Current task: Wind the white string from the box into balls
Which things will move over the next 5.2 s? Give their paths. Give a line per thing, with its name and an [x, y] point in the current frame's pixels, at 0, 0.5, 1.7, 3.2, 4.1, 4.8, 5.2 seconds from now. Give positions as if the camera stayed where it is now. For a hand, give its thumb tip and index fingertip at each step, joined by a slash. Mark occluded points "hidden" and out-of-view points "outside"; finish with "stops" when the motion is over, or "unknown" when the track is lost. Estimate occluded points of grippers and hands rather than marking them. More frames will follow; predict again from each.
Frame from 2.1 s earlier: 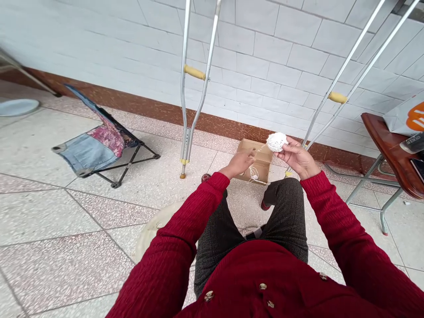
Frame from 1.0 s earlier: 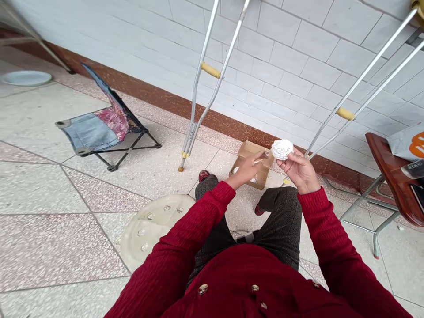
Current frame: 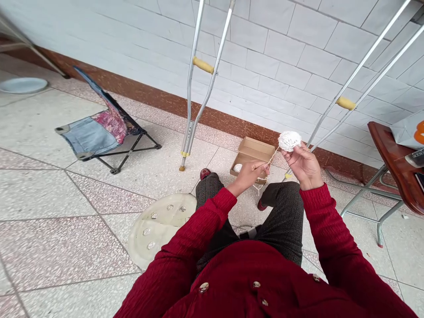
large white string ball: [290, 140] [293, 138] [281, 141] [290, 141] [274, 151] [277, 153] [280, 152]
loose white string: [268, 166] [257, 167] [265, 175] [260, 169] [263, 175] [259, 172] [259, 172]
left hand: [268, 165]/[269, 174] [252, 172]/[255, 173] [268, 172]/[268, 182] [263, 156]/[267, 161] [265, 171]/[264, 180] [257, 160]/[260, 155] [260, 168]/[260, 168]
right hand: [291, 147]/[292, 137] [295, 146]/[295, 135] [281, 145]/[286, 135] [291, 145]/[293, 135] [272, 156]/[274, 146] [282, 159]/[275, 145] [283, 157]/[279, 145]

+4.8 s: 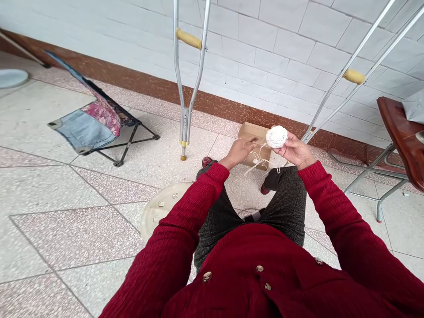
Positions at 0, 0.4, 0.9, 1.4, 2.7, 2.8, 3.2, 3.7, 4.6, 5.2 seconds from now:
large white string ball: [276, 137] [280, 136] [315, 127] [373, 122] [305, 107] [297, 112] [276, 122] [267, 156] [273, 136] [275, 140]
loose white string: [258, 158] [258, 158] [250, 150] [251, 140] [254, 158] [258, 156] [265, 157] [253, 162] [257, 165] [260, 167]
left hand: [256, 145]/[258, 140] [259, 153]/[260, 154] [239, 152]/[241, 158] [234, 148]/[237, 150] [245, 167]/[247, 167] [248, 159]/[251, 152] [272, 146]/[272, 152] [257, 152]/[256, 159] unknown
right hand: [282, 143]/[274, 128] [283, 141]/[278, 128] [320, 133]/[312, 117] [368, 134]/[365, 106] [311, 113]/[307, 101] [302, 118]/[298, 108] [281, 125]/[281, 114] [267, 163]/[265, 152] [272, 137]/[278, 131] [273, 144]/[277, 135]

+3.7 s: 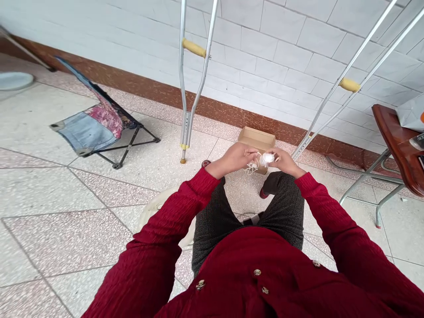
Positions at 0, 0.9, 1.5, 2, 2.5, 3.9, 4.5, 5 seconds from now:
large white string ball: [267, 159] [273, 139] [275, 143] [273, 157] [276, 142] [272, 134] [269, 153] [273, 146]
right hand: [267, 166]/[265, 155] [272, 140]/[278, 135] [272, 148]/[276, 138] [279, 162]/[270, 146] [281, 148]/[276, 136] [276, 138]/[273, 130] [267, 158]/[267, 148] [278, 150]/[273, 136]

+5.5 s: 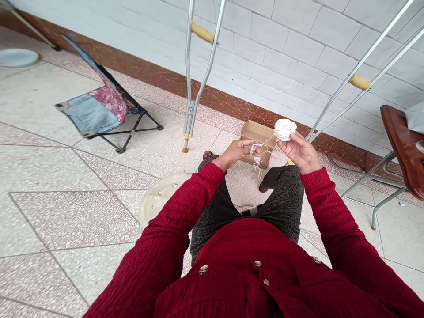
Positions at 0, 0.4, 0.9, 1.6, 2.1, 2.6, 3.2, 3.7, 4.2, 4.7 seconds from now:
large white string ball: [285, 129] [283, 128] [303, 122] [282, 125] [284, 129] [294, 126] [283, 129] [288, 124] [297, 134] [297, 130]
left hand: [259, 149]/[260, 146] [260, 156]/[259, 148] [259, 152]/[261, 158] [270, 147]/[271, 142] [263, 144]/[265, 153] [263, 147]/[264, 156] [269, 143]/[270, 145] [270, 147]/[268, 156] [260, 140]/[260, 150] [268, 145]/[265, 158]
right hand: [287, 133]/[287, 122] [285, 132]/[286, 120] [303, 125]/[304, 120] [284, 128]/[286, 122] [285, 133]/[286, 124] [296, 131]/[297, 122] [284, 133]/[285, 128] [290, 128]/[290, 122] [301, 137]/[299, 125] [299, 134]/[297, 128]

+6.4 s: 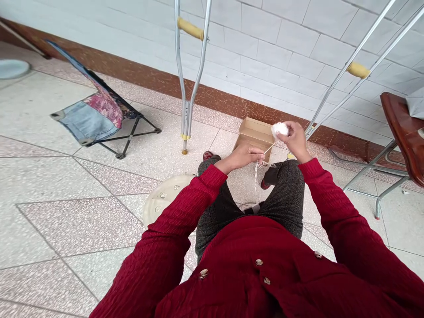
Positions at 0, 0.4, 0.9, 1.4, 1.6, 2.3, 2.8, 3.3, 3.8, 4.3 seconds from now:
large white string ball: hidden [267, 159] [270, 157] [294, 150] [288, 150] [280, 138] [261, 159] [266, 157] [270, 136] [257, 162]
loose white string: [262, 162] [249, 162] [252, 156] [248, 151] [251, 152] [260, 160] [251, 157] [253, 157] [259, 161] [248, 158]
left hand: [266, 157]/[263, 164] [260, 151]/[259, 154] [250, 149]/[255, 149] [234, 147]/[238, 150] [243, 153]/[248, 151] [262, 167]/[260, 174] [254, 159]/[248, 167] [254, 156]/[250, 166] [258, 167]/[252, 176] [252, 148]/[251, 154]

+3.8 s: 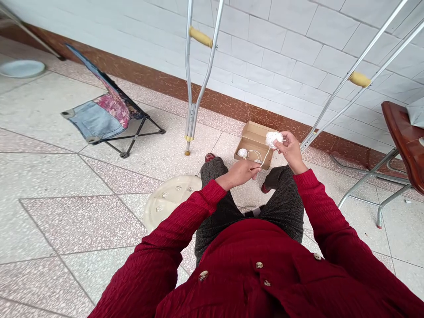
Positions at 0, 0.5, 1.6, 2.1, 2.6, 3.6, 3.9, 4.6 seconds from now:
large white string ball: [274, 140] [260, 164] [263, 165] [281, 147] [314, 130] [293, 124] [316, 120] [283, 130]
loose white string: [262, 163] [251, 161] [252, 162] [257, 160] [256, 149] [272, 144] [270, 146] [263, 163]
left hand: [261, 169]/[254, 178] [256, 150]/[254, 157] [258, 157]/[255, 162] [257, 161]/[260, 159] [245, 156]/[244, 163] [271, 153]/[273, 143] [267, 152]/[268, 153] [275, 144]/[279, 138]
right hand: [273, 142]/[277, 136] [264, 166]/[263, 157] [268, 171]/[264, 157] [284, 152]/[282, 140] [317, 136]/[317, 125] [297, 131]/[298, 119] [319, 126]/[319, 116] [288, 135]/[289, 122]

